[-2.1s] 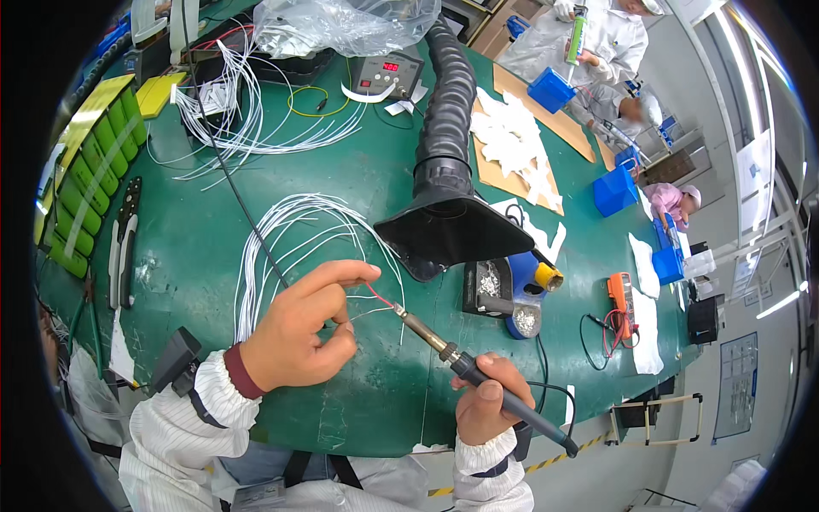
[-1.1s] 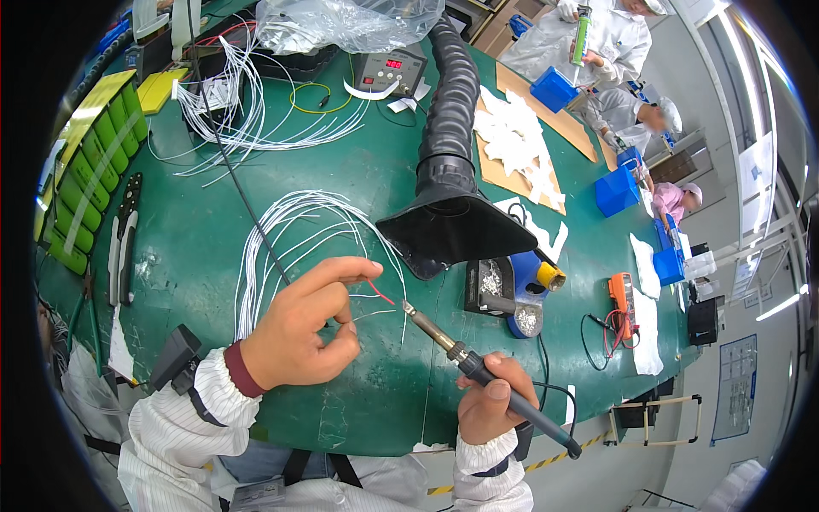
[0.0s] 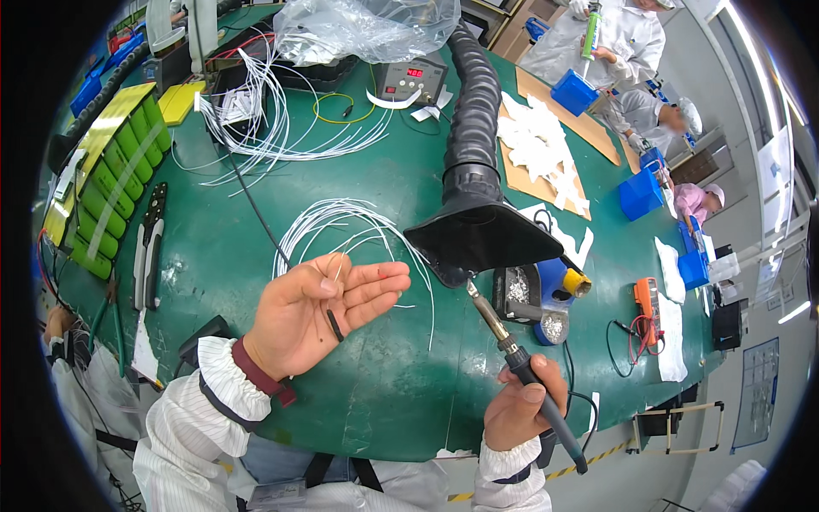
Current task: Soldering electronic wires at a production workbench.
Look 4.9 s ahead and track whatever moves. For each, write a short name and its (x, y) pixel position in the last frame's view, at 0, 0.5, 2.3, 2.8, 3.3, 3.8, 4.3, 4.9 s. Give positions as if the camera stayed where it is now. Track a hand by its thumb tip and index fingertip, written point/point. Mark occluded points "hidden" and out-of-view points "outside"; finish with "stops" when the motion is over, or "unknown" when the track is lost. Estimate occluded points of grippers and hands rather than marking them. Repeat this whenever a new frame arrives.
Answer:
soldering iron: (520, 362) (521, 360) (520, 357) (482, 334) (479, 338) (490, 340) (486, 342) (480, 336)
white wire harness with a red lead: (305, 221) (304, 223) (311, 211) (324, 217) (311, 219) stops
solder wire in black sleeve: (252, 204) (253, 207) (238, 188) (276, 199) (265, 222) stops
left hand: (331, 284)/(325, 294) (348, 296)/(339, 300) (358, 236)/(351, 230) (405, 347)/(410, 340) (422, 366)/(429, 347) (421, 361)/(438, 345) (420, 338)/(442, 330) (423, 342)/(445, 340)
right hand: (530, 394)/(536, 353) (535, 393)/(538, 352) (523, 374)/(527, 347) (444, 362)/(464, 342) (438, 360)/(458, 351) (448, 360)/(469, 351) (447, 363)/(466, 355) (443, 358)/(462, 342)

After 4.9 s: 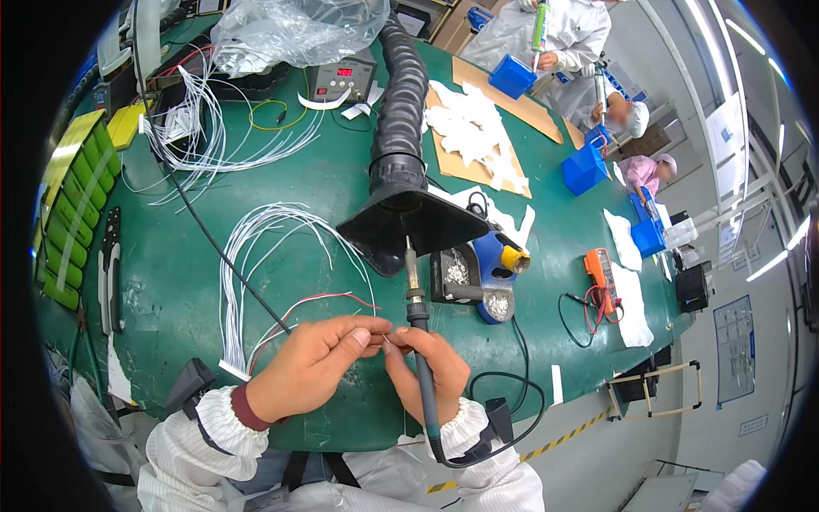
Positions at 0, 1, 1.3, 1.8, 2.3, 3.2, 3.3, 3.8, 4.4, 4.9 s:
soldering iron: (418, 320) (440, 322) (432, 323) (428, 323) (468, 357) (455, 365) (456, 360) (468, 361) (450, 379) (443, 379)
left hand: (362, 331)/(386, 327) (362, 338)/(368, 335) (368, 342)/(371, 346) (371, 352)/(376, 351) (337, 330)/(344, 330) (341, 335)/(333, 337) (338, 338)/(336, 334) (345, 338)/(338, 338) (334, 332)/(328, 333) (334, 333)/(328, 334)
right hand: (387, 346)/(401, 327) (402, 344)/(417, 333) (395, 349)/(410, 338) (391, 351)/(406, 337) (470, 410)/(480, 351) (476, 403)/(477, 355) (479, 397)/(487, 354) (490, 384)/(492, 356) (454, 402)/(473, 374) (444, 408)/(468, 376)

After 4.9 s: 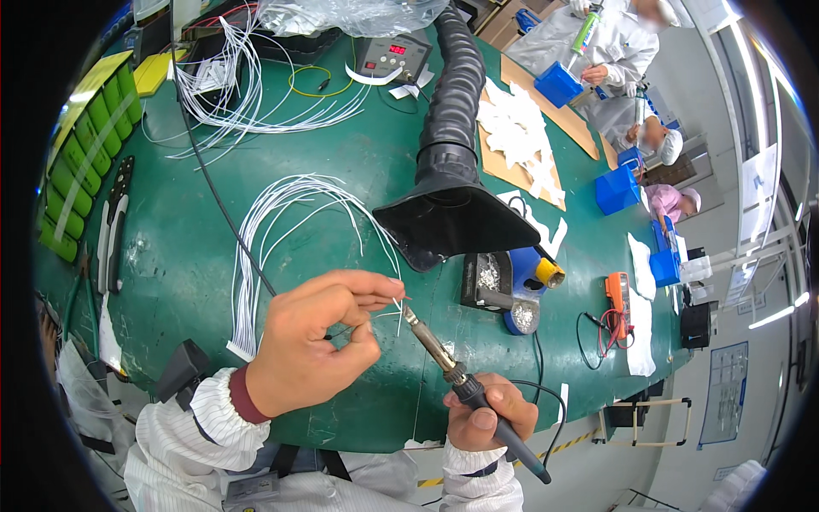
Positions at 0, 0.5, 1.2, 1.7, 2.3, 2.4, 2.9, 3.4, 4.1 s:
soldering iron: (470, 390) (470, 393) (472, 393) (472, 392) (470, 392) (469, 392) (480, 390) (508, 327) (573, 301)
solder wire in black sleeve: (220, 207) (221, 208) (220, 208) (221, 208) (222, 210) (222, 210) (227, 208) (220, 197) (197, 185)
left hand: (360, 327)/(356, 329) (361, 329)/(355, 330) (367, 328)/(350, 332) (368, 328)/(351, 332) (360, 329)/(355, 331) (360, 329)/(356, 331) (370, 330)/(356, 332) (360, 328)/(359, 328) (342, 294)/(336, 298)
right hand: (468, 421)/(494, 389) (469, 422)/(495, 390) (471, 422)/(497, 390) (471, 423)/(497, 390) (470, 420)/(494, 390) (470, 420)/(494, 390) (483, 423)/(511, 386) (511, 344)/(519, 329) (592, 299)/(575, 303)

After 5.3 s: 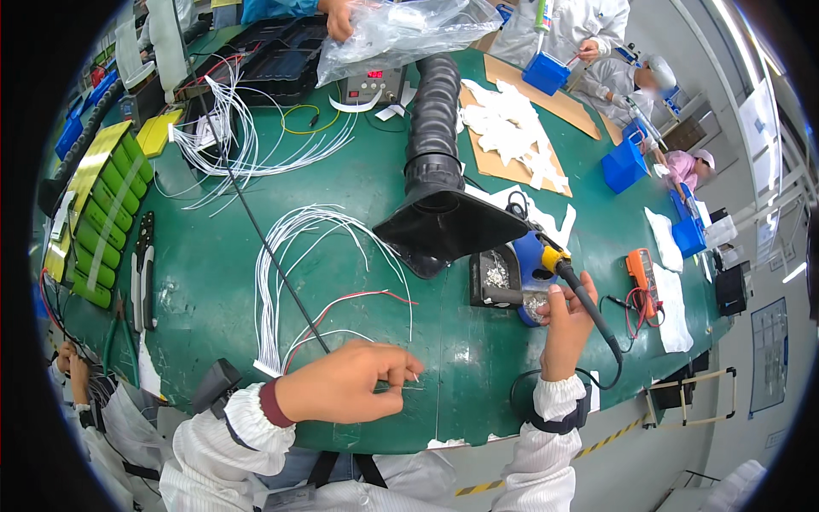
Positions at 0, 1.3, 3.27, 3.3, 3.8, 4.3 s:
solder wire in black sleeve: (260, 234) (214, 232) (231, 215) (227, 217) (241, 218) (237, 217)
left hand: (397, 393)/(390, 389) (329, 288)/(322, 282) (338, 263)/(334, 256) (340, 274)/(335, 266) (358, 300)/(356, 294) (343, 272)/(357, 287)
right hand: (555, 287)/(581, 273) (535, 291)/(549, 316) (374, 305)/(380, 288) (379, 299)/(387, 280) (383, 305)/(392, 302) (383, 301)/(392, 305)

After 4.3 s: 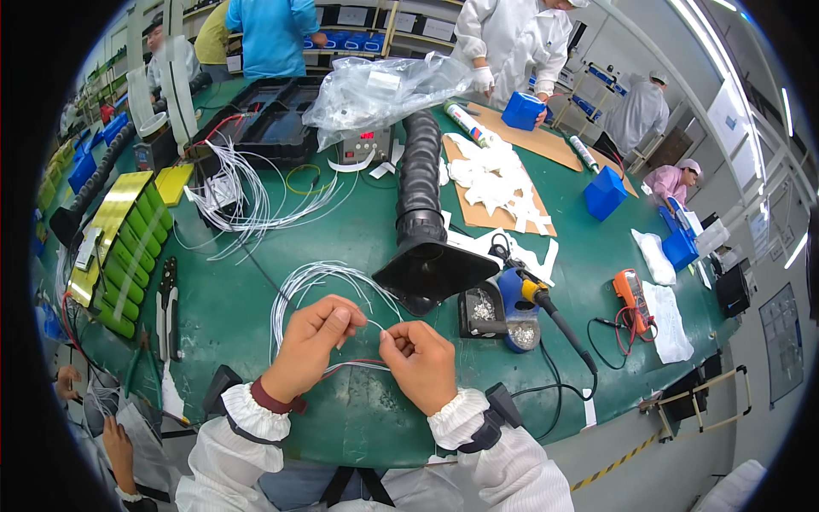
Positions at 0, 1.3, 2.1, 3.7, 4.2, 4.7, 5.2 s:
soldering iron: (548, 305) (548, 305) (548, 305) (447, 378) stops
white wire harness with a red lead: (299, 278) (300, 276) (290, 280) (287, 281) stops
solder wire in black sleeve: (258, 265) (244, 272) (246, 276) stops
left hand: (349, 311)/(361, 323) (366, 335)/(371, 340) (364, 338)/(370, 336) (364, 346)/(362, 345) stops
right hand: (385, 336)/(392, 339) (384, 341)/(393, 341) (520, 344)/(524, 328) (478, 398)/(473, 377) stops

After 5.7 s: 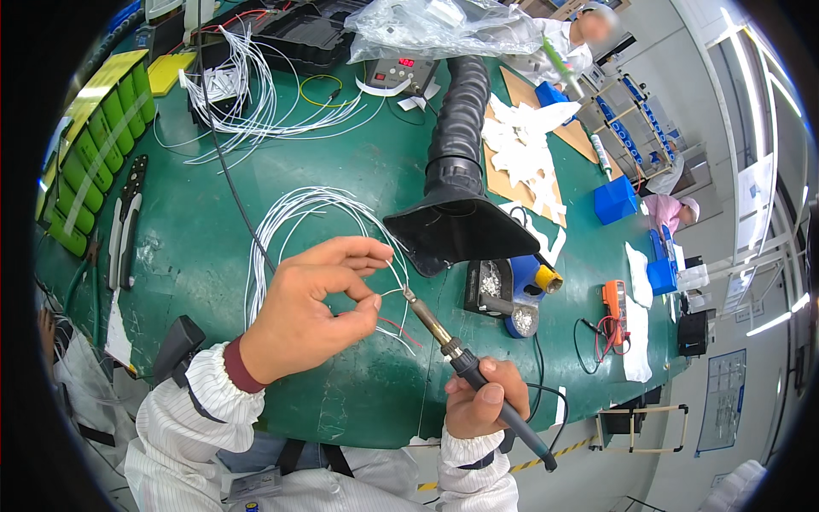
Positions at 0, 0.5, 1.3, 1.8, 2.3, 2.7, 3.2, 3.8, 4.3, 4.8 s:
soldering iron: (467, 366) (466, 366) (468, 367) (465, 366) (464, 366) (468, 365) (530, 349) (575, 310) (564, 290) (564, 290)
white wire harness with a red lead: (279, 207) (279, 208) (278, 208) (277, 208) (277, 209) (279, 209) (282, 208) (279, 211) (278, 208) (295, 202)
solder wire in black sleeve: (235, 198) (235, 199) (235, 200) (234, 200) (234, 201) (234, 196) (234, 189) (215, 200) (221, 203) (240, 196)
right hand: (491, 389)/(481, 361) (490, 389)/(481, 361) (489, 392)/(488, 362) (485, 393)/(486, 362) (492, 390)/(483, 361) (495, 391)/(487, 363) (539, 364)/(537, 348) (585, 310)/(580, 308) (417, 347)/(429, 320) (393, 327)/(402, 324)

